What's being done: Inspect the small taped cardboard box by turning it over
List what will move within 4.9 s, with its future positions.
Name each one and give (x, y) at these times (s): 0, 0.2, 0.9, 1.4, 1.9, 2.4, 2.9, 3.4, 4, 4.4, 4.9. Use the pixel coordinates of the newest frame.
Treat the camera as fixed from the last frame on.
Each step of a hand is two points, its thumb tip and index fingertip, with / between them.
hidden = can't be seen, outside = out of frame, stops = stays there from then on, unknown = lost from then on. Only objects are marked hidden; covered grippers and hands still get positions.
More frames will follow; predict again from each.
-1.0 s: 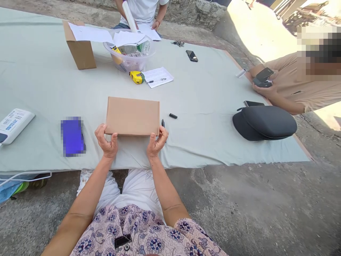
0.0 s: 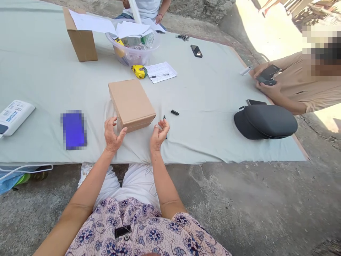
small taped cardboard box: (131, 105) (131, 106) (134, 111) (134, 111) (132, 110) (133, 108) (127, 103) (139, 103) (138, 103) (134, 106) (132, 108)
left hand: (125, 129)/(117, 117) (121, 127)/(116, 116) (134, 134)/(120, 122) (126, 133)/(119, 121) (121, 129)/(114, 117) (129, 135)/(124, 120) (125, 132)/(113, 117) (128, 130)/(126, 119) (127, 130)/(125, 121) (123, 134)/(120, 119) (124, 129)/(116, 113)
right hand: (157, 126)/(162, 121) (150, 127)/(150, 121) (135, 131)/(149, 122) (155, 130)/(151, 123) (150, 129)/(151, 121) (155, 128)/(156, 122) (147, 129)/(148, 124) (143, 128)/(160, 114) (143, 120)/(147, 114) (148, 125)/(145, 118) (144, 128)/(141, 122)

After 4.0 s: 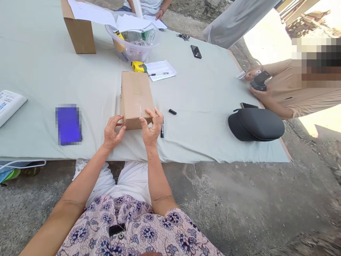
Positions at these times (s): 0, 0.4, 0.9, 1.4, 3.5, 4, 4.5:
small taped cardboard box: (137, 100) (133, 102) (130, 104) stops
left hand: (125, 126)/(123, 117) (120, 131)/(118, 115) (122, 125)/(113, 109) (122, 124)/(117, 108) stops
right hand: (141, 117)/(146, 111) (146, 122)/(144, 115) (142, 125)/(140, 119) (142, 126)/(139, 119) (156, 182)/(157, 187) (143, 196)/(143, 201) unknown

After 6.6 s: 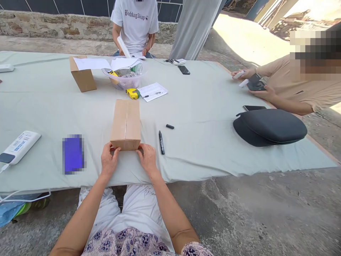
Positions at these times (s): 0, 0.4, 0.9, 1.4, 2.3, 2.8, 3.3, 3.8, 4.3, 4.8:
small taped cardboard box: (126, 124) (128, 124) (128, 133) (123, 125) (124, 130) (120, 131) (121, 131) (126, 128) (128, 124) (130, 132)
left hand: (118, 147)/(116, 144) (117, 148)/(113, 142) (117, 158)/(112, 149) (116, 144)/(109, 134) (115, 144)/(111, 136) (113, 146)/(107, 139) (105, 149)/(106, 139) (115, 149)/(111, 140) (117, 149)/(116, 145) (116, 153)/(118, 147)
right hand: (138, 149)/(136, 147) (141, 148)/(138, 146) (146, 154)/(144, 150) (136, 144)/(137, 137) (128, 143)/(136, 135) (127, 143)/(133, 138) (142, 141)/(134, 137) (141, 146)/(138, 138) (139, 149)/(137, 147) (128, 158)/(128, 161)

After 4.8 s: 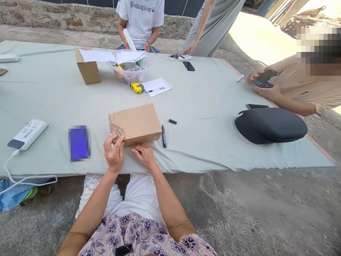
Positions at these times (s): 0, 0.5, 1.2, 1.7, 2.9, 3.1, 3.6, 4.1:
small taped cardboard box: (135, 124) (132, 126) (135, 128) (134, 127) (127, 120) (131, 124) stops
left hand: (121, 143)/(123, 137) (120, 140)/(119, 135) (135, 142)/(125, 139) (118, 139)/(122, 135) (126, 143)/(115, 130) (122, 144)/(114, 131) (126, 147)/(119, 135) (126, 145)/(119, 135)
right hand: (132, 149)/(132, 152) (158, 142)/(162, 136) (150, 141)/(160, 131) (157, 140)/(157, 131) (148, 134)/(147, 129) (150, 140)/(148, 139) (129, 144)/(145, 132) (148, 143)/(147, 134)

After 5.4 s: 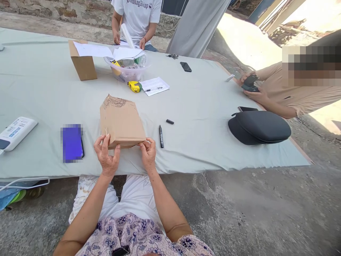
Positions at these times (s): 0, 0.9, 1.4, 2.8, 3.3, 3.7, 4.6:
small taped cardboard box: (122, 122) (136, 118) (136, 118) (135, 120) (135, 120) (135, 120) (130, 121)
left hand: (118, 145)/(109, 135) (137, 139)/(142, 131) (133, 138)/(134, 128) unknown
right hand: (141, 144)/(144, 139) (145, 145)/(154, 136) (142, 137)/(149, 132) (152, 136)/(148, 132) (152, 136)/(148, 132) (152, 135)/(148, 132) (137, 137)/(142, 135)

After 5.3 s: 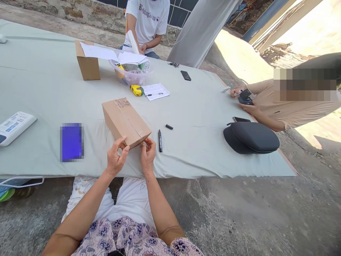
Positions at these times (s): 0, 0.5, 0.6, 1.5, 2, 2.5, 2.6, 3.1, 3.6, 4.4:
left hand: (127, 147)/(125, 137) (133, 149)/(131, 140) (111, 139)/(108, 135) (104, 138)/(101, 136) stops

